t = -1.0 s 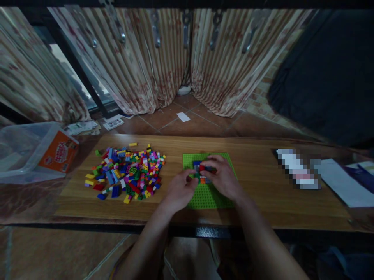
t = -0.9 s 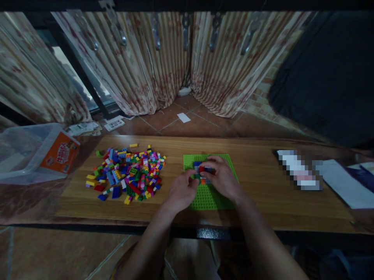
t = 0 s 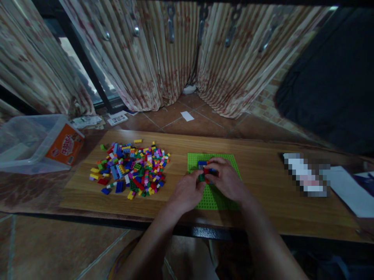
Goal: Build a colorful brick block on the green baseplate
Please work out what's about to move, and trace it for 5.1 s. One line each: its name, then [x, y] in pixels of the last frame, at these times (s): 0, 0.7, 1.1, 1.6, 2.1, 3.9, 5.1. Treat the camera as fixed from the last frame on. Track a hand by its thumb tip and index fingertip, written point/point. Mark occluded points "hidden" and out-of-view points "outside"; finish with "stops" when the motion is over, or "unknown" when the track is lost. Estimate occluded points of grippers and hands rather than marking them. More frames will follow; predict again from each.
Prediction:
left hand: [203, 182]/[205, 173] [203, 183]/[203, 171] [203, 185]/[205, 174] [201, 186]/[204, 176] [204, 183]/[205, 180] [200, 177]/[201, 189] [166, 167]/[167, 188]
right hand: [207, 175]/[203, 171] [219, 172]/[205, 169] [215, 170]/[205, 169] [209, 171]/[209, 168] [210, 172]/[208, 167] [156, 194]/[158, 188] [135, 178]/[130, 178]

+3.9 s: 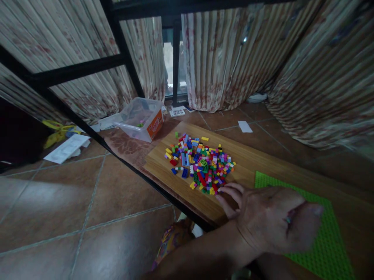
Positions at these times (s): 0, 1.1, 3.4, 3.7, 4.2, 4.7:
small lavender brick: hidden hidden [246, 160] [329, 202] [298, 206] [295, 207]
left hand: [321, 211]/[304, 223] [283, 181]/[266, 201] unknown
right hand: [217, 194]/[218, 189] [204, 169]/[198, 168] [245, 161]/[248, 160] [324, 203]/[323, 203] [299, 209]/[296, 206] [295, 209]/[291, 206]

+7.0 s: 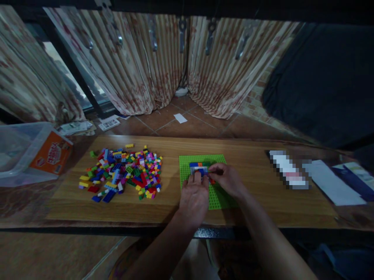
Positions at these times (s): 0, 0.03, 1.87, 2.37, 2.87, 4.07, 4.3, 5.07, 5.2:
left hand: [203, 186]/[206, 180] [203, 186]/[206, 179] [82, 167]/[79, 163] [112, 145]/[117, 147] [128, 152]/[134, 149] [141, 151]/[148, 152] [138, 152]/[147, 154] [153, 157]/[154, 156] [152, 158]/[153, 158]

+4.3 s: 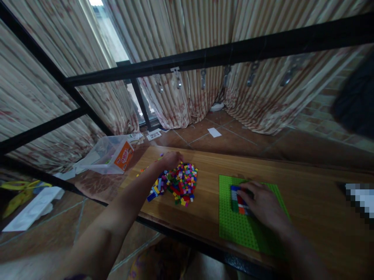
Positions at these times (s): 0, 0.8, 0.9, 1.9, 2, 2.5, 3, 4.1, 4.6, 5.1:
small lavender brick: hidden hidden hidden hidden hidden hidden [224, 186] [230, 192] [231, 193] [235, 193]
left hand: [177, 161]/[184, 163] [189, 167]/[190, 166] [188, 168]/[189, 168] [183, 174]/[186, 175] [184, 175]/[186, 176] [187, 175]/[186, 177] [223, 188]/[222, 192] [228, 194]/[233, 195] [230, 197]/[234, 196] [232, 199]/[239, 196]
right hand: [239, 190]/[238, 189] [239, 190]/[237, 189] [239, 190]/[237, 189] [240, 190]/[237, 189] [240, 190]/[237, 189] [239, 190]/[237, 189] [253, 188]/[245, 183] [242, 193]/[240, 195] stops

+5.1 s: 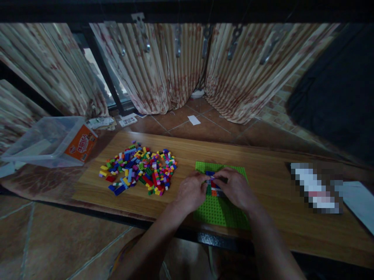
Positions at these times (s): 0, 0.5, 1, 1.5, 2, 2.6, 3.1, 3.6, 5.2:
left hand: [205, 184]/[212, 181] [206, 184]/[214, 180] [206, 185]/[214, 183] [206, 187]/[212, 186] [206, 189]/[212, 184] [202, 181]/[207, 175] [200, 181]/[205, 177] [199, 178]/[203, 172] [129, 159]/[134, 155]
right hand: [215, 179]/[212, 180] [218, 176]/[214, 177] [217, 177]/[215, 178] [218, 177]/[214, 177] [218, 175]/[215, 174] [231, 168]/[228, 167] [223, 170]/[220, 169] [210, 171]/[216, 159] unknown

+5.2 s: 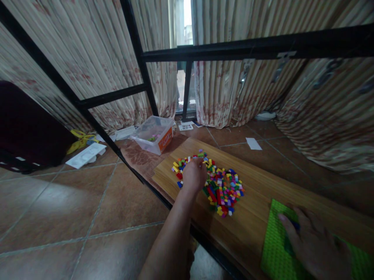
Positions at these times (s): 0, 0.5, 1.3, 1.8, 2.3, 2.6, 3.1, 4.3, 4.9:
long yellow brick: [176, 169] [187, 169] [209, 170] [282, 210] [318, 220] [330, 223] [341, 225] [303, 221] [296, 220]
left hand: [203, 164]/[205, 161] [172, 171]/[171, 165] [209, 175]/[210, 174] [277, 215]/[285, 219] [223, 174]/[224, 171] [209, 172]/[210, 168] [212, 168]/[213, 165] [291, 233]/[293, 212] [291, 230]/[288, 208]

